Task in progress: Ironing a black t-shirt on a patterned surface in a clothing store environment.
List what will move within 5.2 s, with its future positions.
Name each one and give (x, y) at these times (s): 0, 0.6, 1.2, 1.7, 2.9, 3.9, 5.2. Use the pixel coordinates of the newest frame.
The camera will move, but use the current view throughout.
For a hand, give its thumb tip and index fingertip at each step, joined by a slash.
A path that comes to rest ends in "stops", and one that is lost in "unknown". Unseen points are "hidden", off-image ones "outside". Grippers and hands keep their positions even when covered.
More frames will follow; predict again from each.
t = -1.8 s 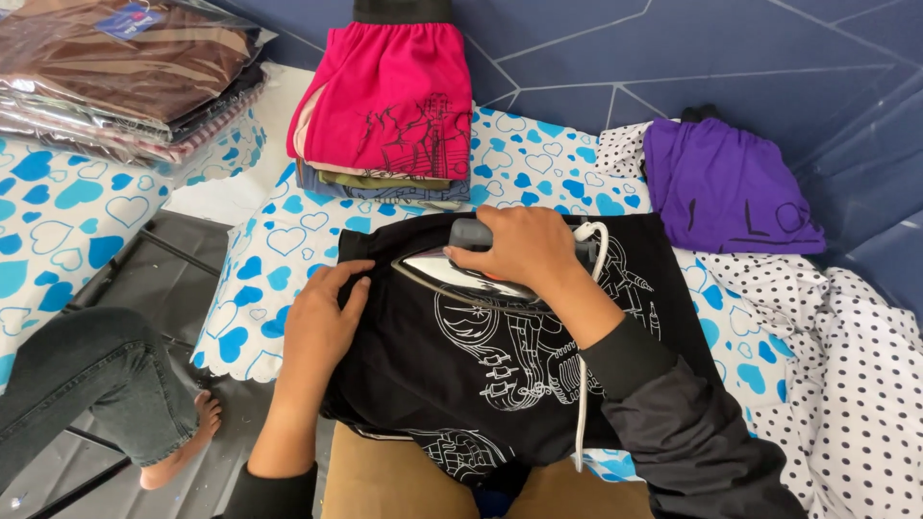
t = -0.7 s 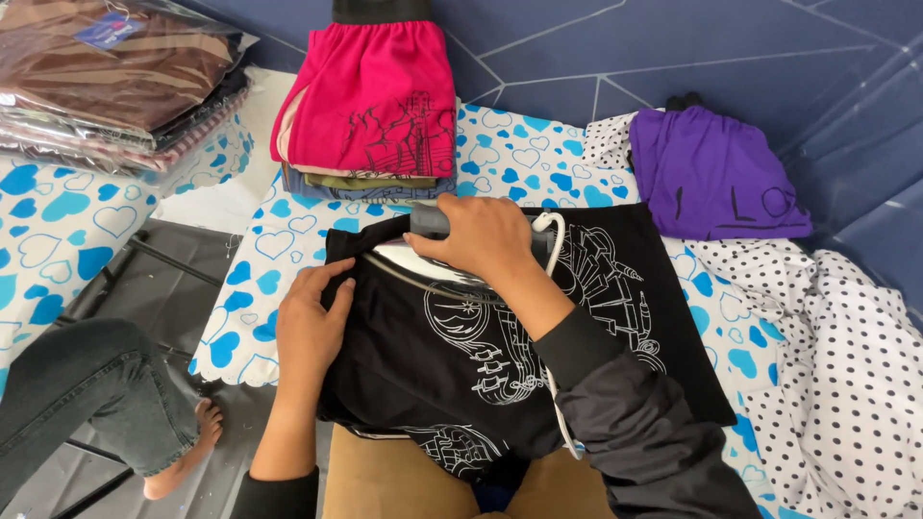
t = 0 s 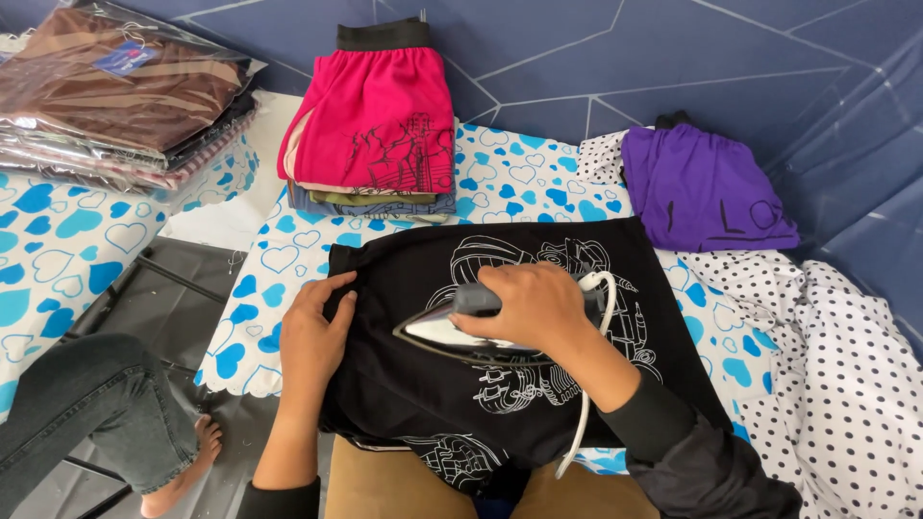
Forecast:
clothes iron with grey handle: (498, 326) (490, 323) (467, 285) (467, 262) (457, 284) (605, 306) (465, 272)
right hand: (456, 319)/(486, 286) (452, 326)/(481, 293) (425, 282)/(452, 250) (422, 249)/(452, 221) (411, 278)/(442, 248) (569, 284)/(607, 264) (410, 253)/(450, 232)

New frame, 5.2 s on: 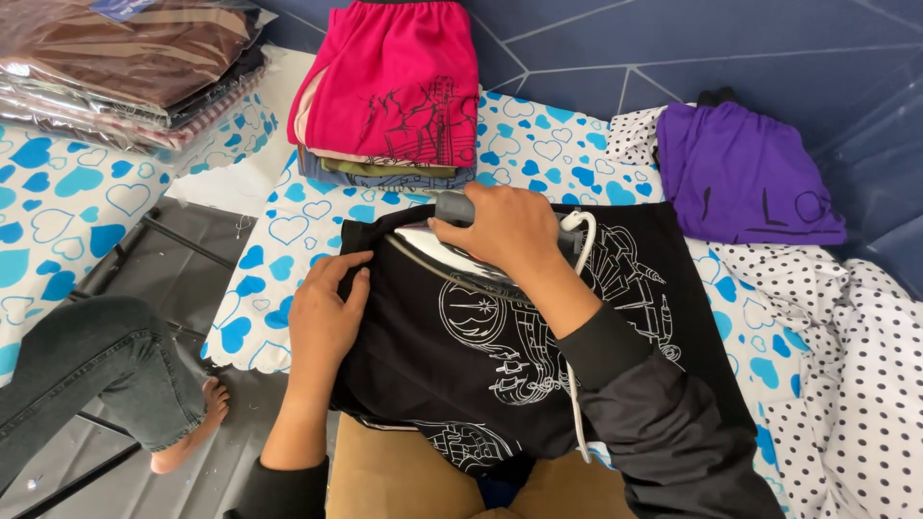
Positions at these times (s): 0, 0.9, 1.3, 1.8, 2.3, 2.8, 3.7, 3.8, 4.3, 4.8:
clothes iron with grey handle: (485, 252) (483, 267) (493, 287) (487, 254) (499, 293) (483, 263) (484, 278) (481, 265) (532, 270) (574, 278)
right hand: (428, 229)/(470, 209) (433, 257)/(475, 228) (446, 275)/(485, 246) (431, 226)/(477, 209) (447, 290)/(481, 252) (430, 248)/(468, 218) (428, 267)/(470, 231) (425, 249)/(472, 218) (478, 234)/(527, 216) (525, 237)/(574, 222)

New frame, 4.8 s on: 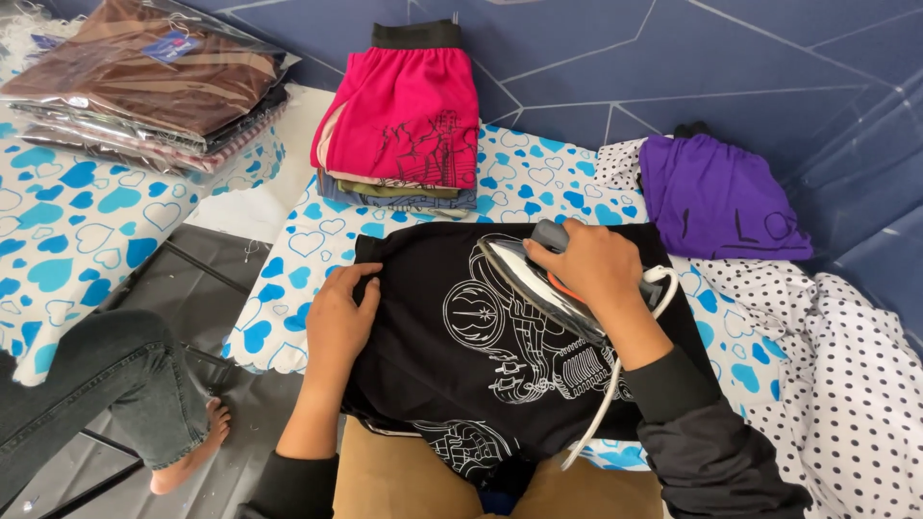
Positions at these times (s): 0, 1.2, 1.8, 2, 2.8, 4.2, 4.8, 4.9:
clothes iron with grey handle: (564, 287) (634, 311) (661, 320) (659, 329) (654, 368) (579, 317) (539, 277) (537, 274)
left hand: (374, 281)/(382, 269) (391, 272)/(389, 262) (372, 284)/(358, 252) stops
right hand: (519, 248)/(564, 237) (592, 270)/(639, 265) (621, 280)/(670, 279) (621, 287)/(670, 283) (627, 364)/(657, 341) (538, 295)/(580, 274) (495, 244)/(540, 236) (494, 239)/(537, 233)

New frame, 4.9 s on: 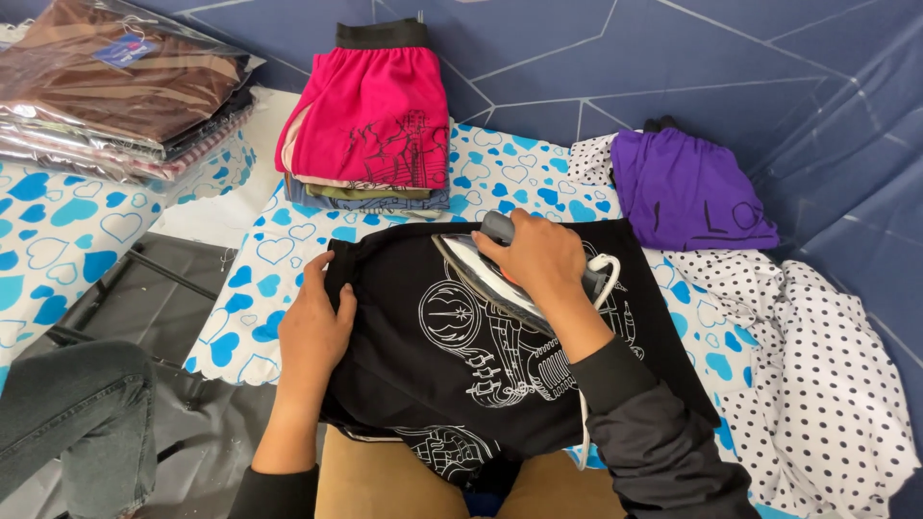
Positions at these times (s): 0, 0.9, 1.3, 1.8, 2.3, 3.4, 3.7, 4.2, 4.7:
clothes iron with grey handle: (513, 274) (583, 285) (639, 295) (647, 298) (643, 301) (626, 284) (622, 301) (614, 288) (604, 299)
right hand: (468, 240)/(512, 232) (536, 244)/(583, 242) (601, 248)/(649, 260) (613, 246)/(659, 264) (610, 253)/(657, 268) (589, 238)/(633, 250) (587, 254)/(633, 266) (573, 246)/(620, 256) (563, 255)/(610, 262)

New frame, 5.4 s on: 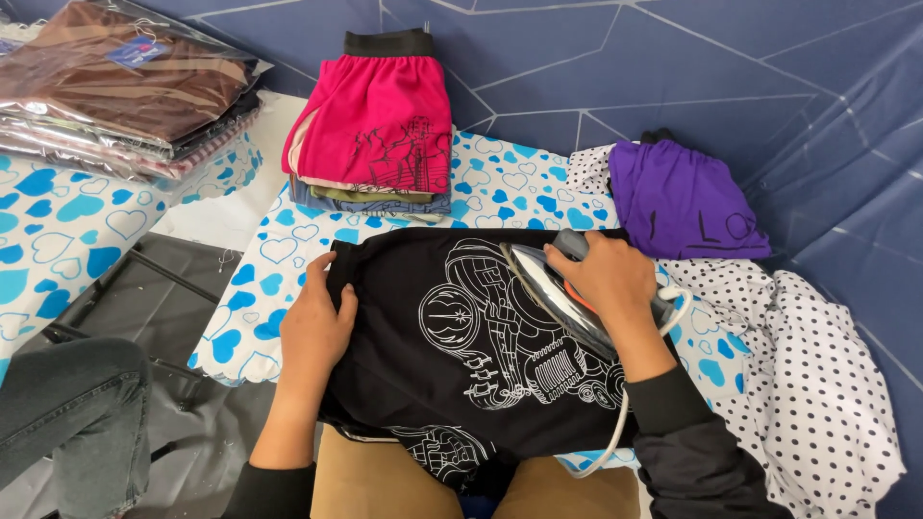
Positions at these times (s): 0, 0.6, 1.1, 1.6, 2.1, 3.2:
clothes iron with grey handle: (583, 294) (556, 282) (540, 282) (510, 278) (477, 275) (583, 337)
right hand: (540, 248)/(584, 258) (516, 239)/(561, 243) (498, 242)/(542, 239) (467, 242)/(509, 233) (428, 247)/(472, 235) (539, 313)/(580, 299)

